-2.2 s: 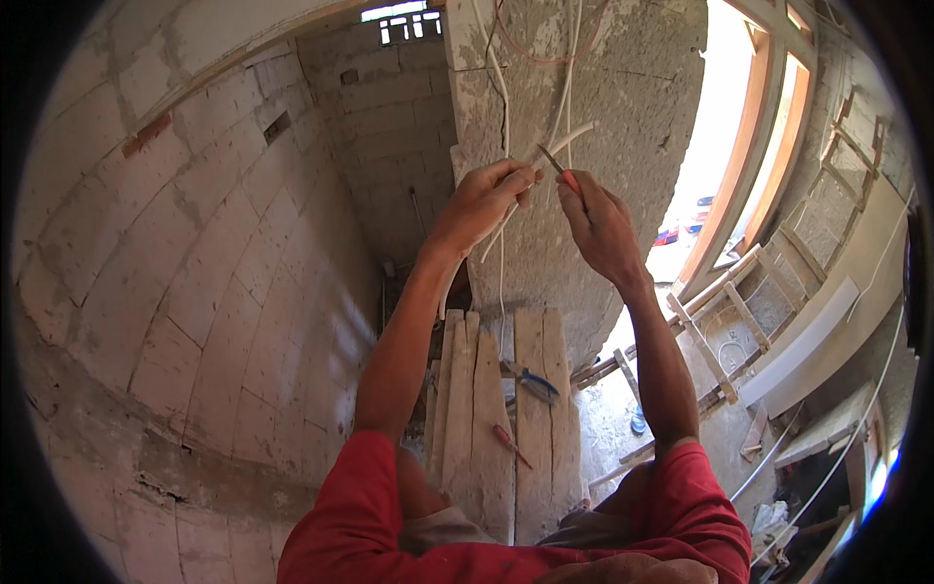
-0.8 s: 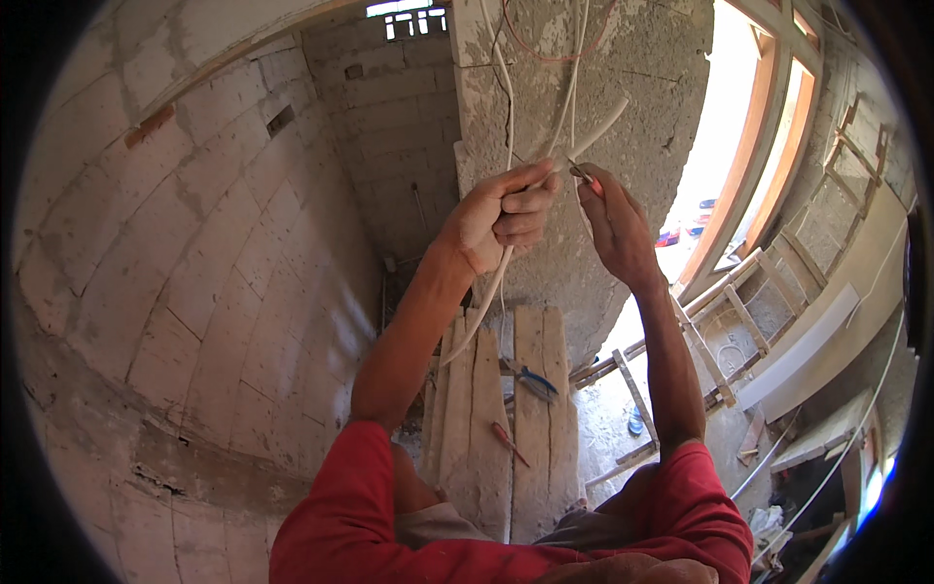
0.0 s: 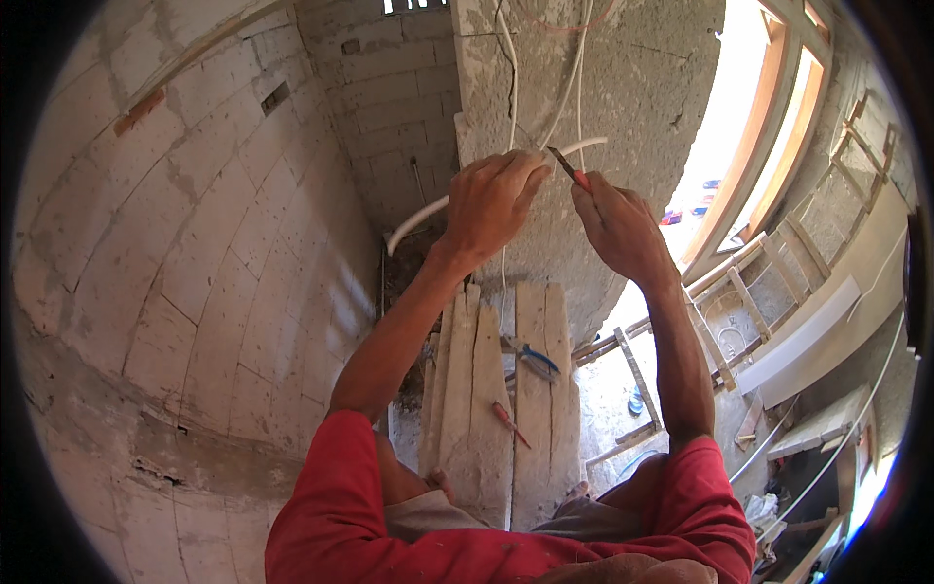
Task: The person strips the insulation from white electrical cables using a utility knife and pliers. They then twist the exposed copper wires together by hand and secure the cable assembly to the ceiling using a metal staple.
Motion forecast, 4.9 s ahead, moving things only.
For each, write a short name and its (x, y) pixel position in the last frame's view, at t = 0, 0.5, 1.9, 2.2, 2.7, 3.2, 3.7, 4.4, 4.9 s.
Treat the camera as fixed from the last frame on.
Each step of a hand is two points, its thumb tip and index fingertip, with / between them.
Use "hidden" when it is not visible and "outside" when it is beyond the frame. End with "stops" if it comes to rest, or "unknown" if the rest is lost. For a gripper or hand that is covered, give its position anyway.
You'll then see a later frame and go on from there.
short white electrical cable: (482, 187) (474, 204) (495, 452) stops
red utility knife: (581, 180) (586, 248) (563, 477) (565, 477) (565, 479) (571, 480) (577, 483) (585, 491) (590, 493)
left hand: (547, 175)/(540, 160) (523, 225)/(528, 216) (523, 464)/(515, 462) stops
right hand: (580, 191)/(592, 203) (569, 235)/(574, 255) (549, 476)/(559, 474) (552, 478)/(559, 475) (558, 479)/(560, 476) (564, 481)/(566, 478) (569, 484)/(572, 480) (579, 493)/(581, 486) (585, 496)/(584, 488)

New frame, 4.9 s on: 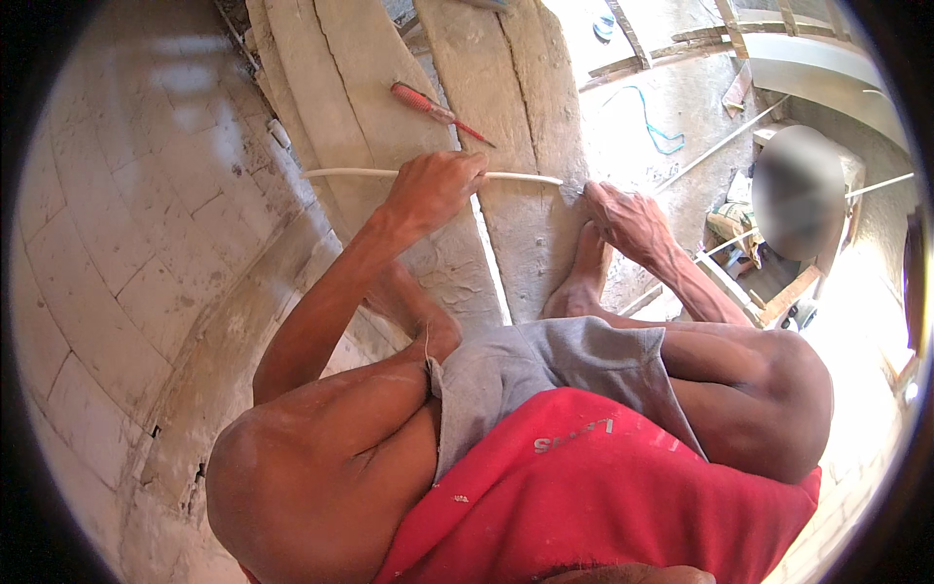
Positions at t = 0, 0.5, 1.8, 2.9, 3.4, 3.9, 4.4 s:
short white electrical cable: (435, 174) (474, 203) (456, 188) (459, 223) (464, 219) (460, 210) (478, 213)
red utility knife: (610, 207) (619, 161) (580, 118) (576, 161) (604, 142) (560, 171) (570, 178)
left hand: (486, 178)/(469, 176) (507, 195)/(494, 185) (518, 142)/(505, 148) (488, 129)/(503, 147) (493, 165)/(499, 177) (504, 160)/(509, 173) (505, 158)/(521, 175)
right hand: (603, 211)/(599, 197) (600, 135)/(587, 143) (549, 107)/(534, 117) (537, 160)/(537, 143) (562, 129)/(558, 127) (537, 169)/(531, 144) (533, 177)/(544, 180)

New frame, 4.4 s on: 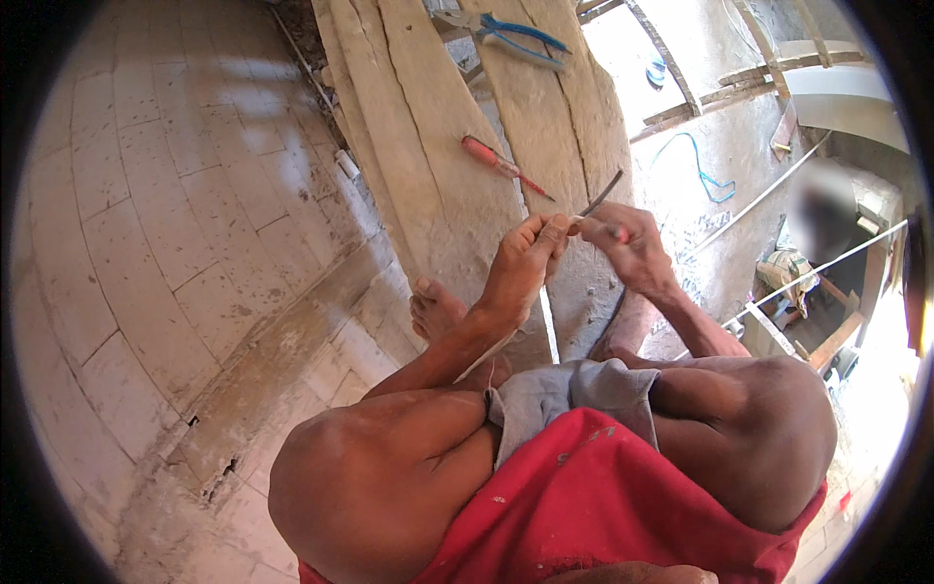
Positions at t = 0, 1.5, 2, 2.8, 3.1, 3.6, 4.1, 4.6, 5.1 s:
short white electrical cable: (534, 263) (442, 191) (494, 202) (517, 236) (506, 227) (498, 223) (513, 231) (513, 228) (522, 234)
red utility knife: (617, 234) (651, 228) (646, 211) (643, 213) (625, 233) (606, 227) (599, 229) stops
left hand: (560, 214)/(573, 230) (265, 102)/(292, 81) (402, 199)/(425, 187) (549, 230)/(544, 222) (543, 217)/(533, 214) (540, 217)/(531, 213) (552, 224)/(542, 216) (552, 217)/(554, 208) (571, 211)/(558, 210)
right hand: (584, 232)/(594, 235) (617, 226)/(598, 191) (631, 175)/(616, 179) (624, 190)/(618, 196) (617, 229)/(621, 224) (595, 226)/(609, 225) (587, 225)/(603, 227) (586, 219)/(598, 220) (586, 222)/(596, 218)

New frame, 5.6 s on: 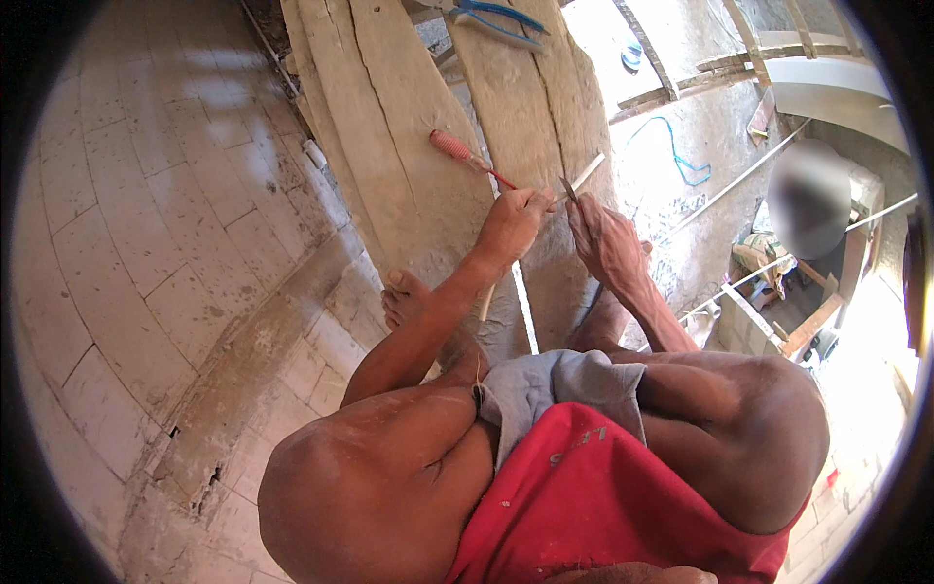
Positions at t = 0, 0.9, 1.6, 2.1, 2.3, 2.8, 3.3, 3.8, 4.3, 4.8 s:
short white electrical cable: (514, 237) (525, 234) (513, 248) (463, 216) (461, 212) stops
red utility knife: (582, 216) (583, 215) (584, 218) (600, 229) (592, 214) (593, 200) (611, 192) (619, 196) (608, 192) (611, 180)
left hand: (550, 189)/(546, 205) (553, 207)/(543, 218) (535, 191)/(552, 203) (522, 203)/(504, 207) (526, 202)/(504, 204) (523, 201)/(502, 204) (520, 202)/(503, 206) stops
right hand: (571, 214)/(581, 211) (571, 217)/(579, 208) (575, 222)/(583, 218) (584, 226)/(589, 212) (573, 216)/(576, 204) (585, 202)/(576, 192) (608, 196)/(593, 183) (612, 200)/(606, 183) (600, 194)/(589, 178) (608, 186)/(595, 174)

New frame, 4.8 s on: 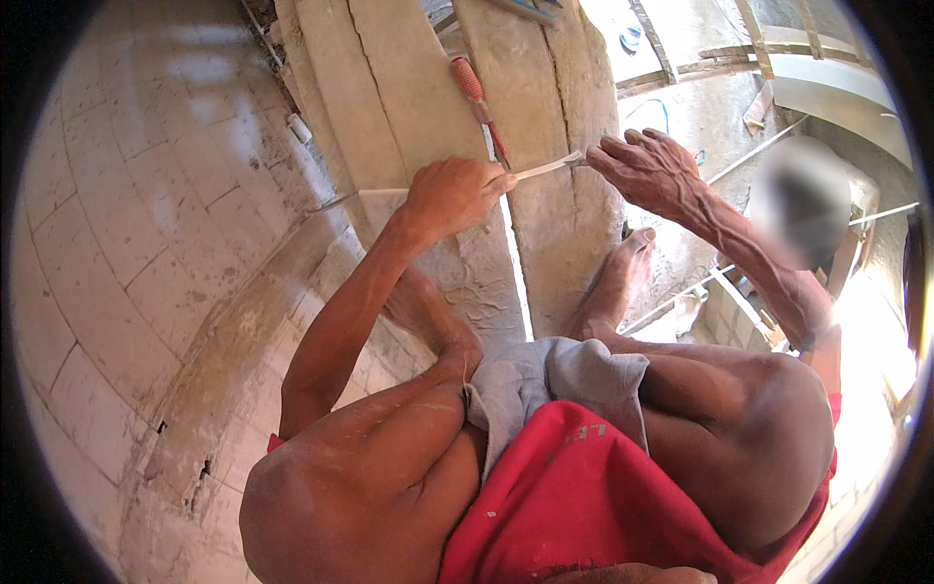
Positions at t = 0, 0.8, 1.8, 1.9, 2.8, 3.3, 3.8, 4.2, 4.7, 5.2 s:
short white electrical cable: (452, 188) (450, 193) (492, 239) (491, 240) (482, 256) (510, 250) (504, 285) (494, 268) (498, 270) (476, 305)
red utility knife: (616, 164) (637, 151) (625, 163) (624, 163) (586, 190) (580, 182) (538, 213) (536, 209) (591, 201) (581, 235)
left hand: (512, 183)/(494, 188) (510, 187)/(491, 191) (544, 216)/(531, 217) (542, 215)/(532, 220) (522, 174)/(535, 189) (520, 169)/(540, 185) (508, 195)/(518, 198) (510, 201)/(522, 204) (505, 205)/(515, 213) (531, 230)/(523, 248)
right hand: (613, 169)/(600, 156) (623, 153)/(627, 145) (616, 138)/(601, 151) (610, 139)/(598, 150) (562, 175)/(549, 193) (550, 185)/(543, 177) (535, 219)/(534, 200) (535, 216)/(548, 205) (560, 215)/(553, 214) (555, 258)/(543, 248)

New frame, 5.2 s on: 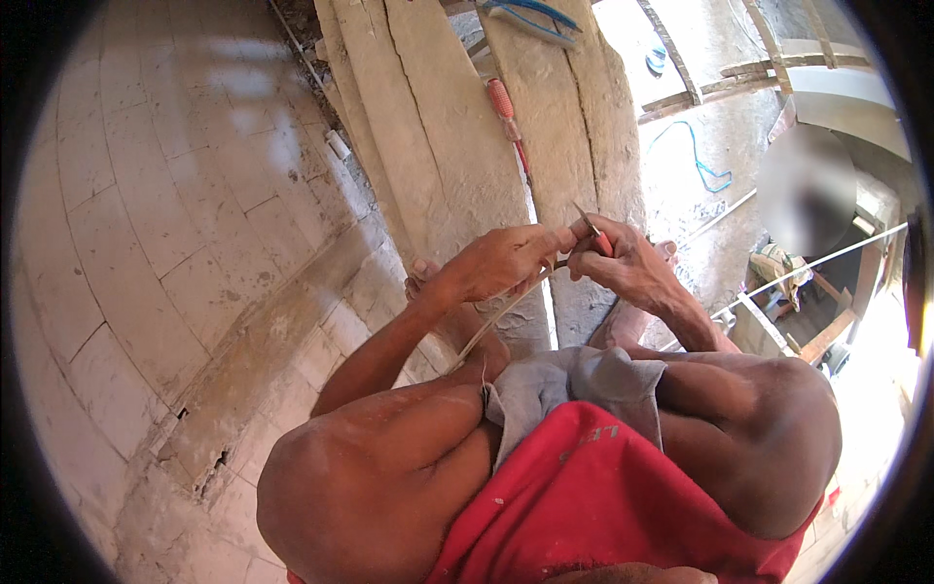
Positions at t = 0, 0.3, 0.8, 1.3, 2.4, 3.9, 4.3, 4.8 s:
short white electrical cable: (504, 310) (497, 315) (592, 357) (592, 348) (547, 218) (465, 236) (473, 261) (520, 174)
red utility knife: (603, 244) (607, 263) (627, 346) (638, 342) (638, 198) (680, 194) (592, 193) (592, 239)
strip of white cable sheath: hidden hidden (544, 358) (520, 351) (476, 147) (476, 147) (476, 147) hidden
left hand: (557, 240)/(550, 259) (563, 289)/(549, 278) (539, 346)/(511, 374) (494, 331)/(473, 367) (578, 199)/(572, 194) (539, 204)/(529, 198) (533, 214)/(525, 203) (586, 134)/(572, 117)
right hand: (578, 266)/(568, 257) (580, 286)/(573, 285) (605, 367)/(607, 371) (616, 357)/(627, 362) (603, 174)/(588, 183) (656, 173)/(652, 166) (596, 191)/(607, 160) (679, 35)/(640, 29)

